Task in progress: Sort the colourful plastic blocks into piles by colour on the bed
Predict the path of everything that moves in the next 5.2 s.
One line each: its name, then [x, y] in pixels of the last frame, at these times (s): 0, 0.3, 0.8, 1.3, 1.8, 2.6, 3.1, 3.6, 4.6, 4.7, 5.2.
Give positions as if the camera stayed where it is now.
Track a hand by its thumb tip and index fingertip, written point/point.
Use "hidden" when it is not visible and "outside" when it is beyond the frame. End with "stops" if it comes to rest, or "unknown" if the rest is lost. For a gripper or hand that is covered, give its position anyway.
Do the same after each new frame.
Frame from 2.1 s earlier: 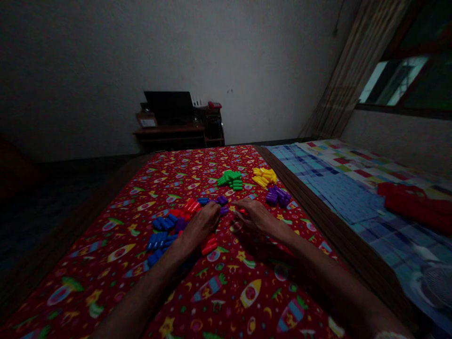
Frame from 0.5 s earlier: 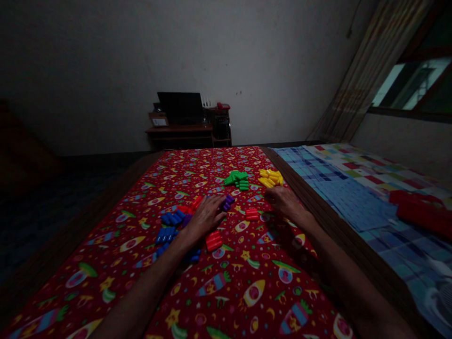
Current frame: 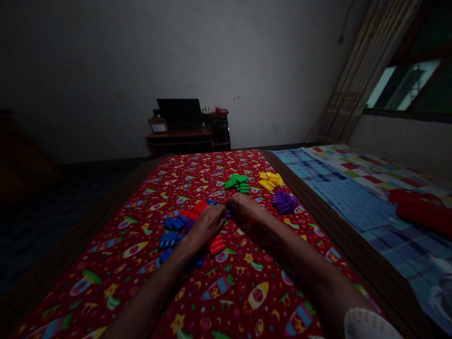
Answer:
purple plastic block: [230, 205] [252, 194] hidden hidden hidden hidden hidden hidden hidden hidden hidden
purple plastic block: [228, 214] [227, 212] [228, 211] [234, 210] [270, 194] hidden hidden hidden hidden hidden hidden
purple plastic block: [189, 224] [189, 224] [189, 224] [189, 224] [189, 224] [200, 225] [225, 215] [280, 189] hidden hidden hidden
purple plastic block: hidden hidden hidden hidden hidden hidden hidden hidden [233, 207] [247, 195] hidden
left hand: [223, 219]/[225, 218] [224, 218]/[225, 213] [226, 216]/[227, 207] [233, 215]/[235, 200] [231, 213]/[237, 198] [193, 223]/[189, 226] [226, 215]/[223, 221] [204, 226]/[205, 225] [231, 209]/[230, 207] [226, 206]/[227, 203] [228, 211]/[232, 213]
right hand: [232, 209]/[229, 210] [256, 199]/[252, 197] [276, 195]/[270, 194] [244, 212]/[238, 211] [272, 192]/[268, 193] [266, 191]/[267, 196] [229, 223]/[223, 216] [280, 183]/[280, 185] [234, 213]/[231, 210] [247, 202]/[245, 201] [271, 192]/[269, 191]

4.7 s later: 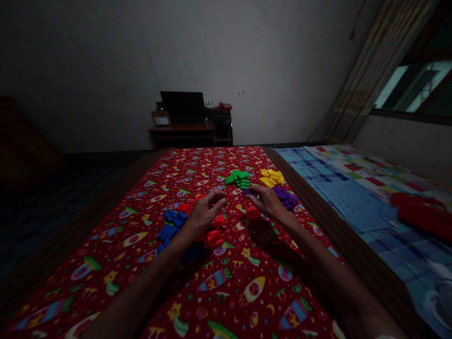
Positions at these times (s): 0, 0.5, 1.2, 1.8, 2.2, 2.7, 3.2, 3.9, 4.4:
red plastic block: [254, 214] [254, 214] [254, 214] [254, 214] [253, 210] [240, 206] stops
red plastic block: [215, 238] [215, 238] [215, 238] [215, 238] [215, 238] [215, 238] [215, 238] [213, 230] [245, 210]
left hand: [226, 201]/[227, 198] [227, 206]/[231, 208] [228, 209]/[231, 211] [219, 203]/[223, 206] [202, 218]/[206, 221] [193, 230]/[200, 230] [203, 246]/[210, 232] [201, 241]/[202, 240] [201, 240]/[203, 238]
right hand: [247, 198]/[245, 197] [272, 190]/[270, 188] [270, 188]/[272, 196] [266, 182]/[270, 193] [262, 222]/[260, 227] [265, 221]/[261, 224] [242, 218]/[235, 208] [222, 240]/[217, 237] [250, 203]/[251, 207]

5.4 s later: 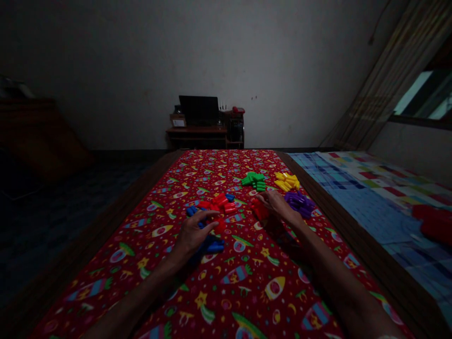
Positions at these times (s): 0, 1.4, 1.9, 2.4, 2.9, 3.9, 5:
red plastic block: [229, 207] [245, 200] [261, 200] hidden hidden hidden hidden
red plastic block: [205, 205] [205, 205] [205, 205] [205, 205] [214, 209] [244, 202] hidden
red plastic block: hidden hidden hidden hidden [219, 203] hidden [241, 205]
left hand: [218, 221]/[218, 215] [240, 202]/[242, 199] [229, 211]/[234, 202] [241, 208]/[239, 192] [210, 206]/[214, 202] [234, 196]/[234, 194] [236, 205]/[235, 206]
right hand: [257, 196]/[260, 205] [246, 203]/[242, 201] [265, 196]/[268, 201] [245, 212]/[236, 205] [256, 202]/[252, 200] [247, 205]/[243, 198] [248, 206]/[243, 206]

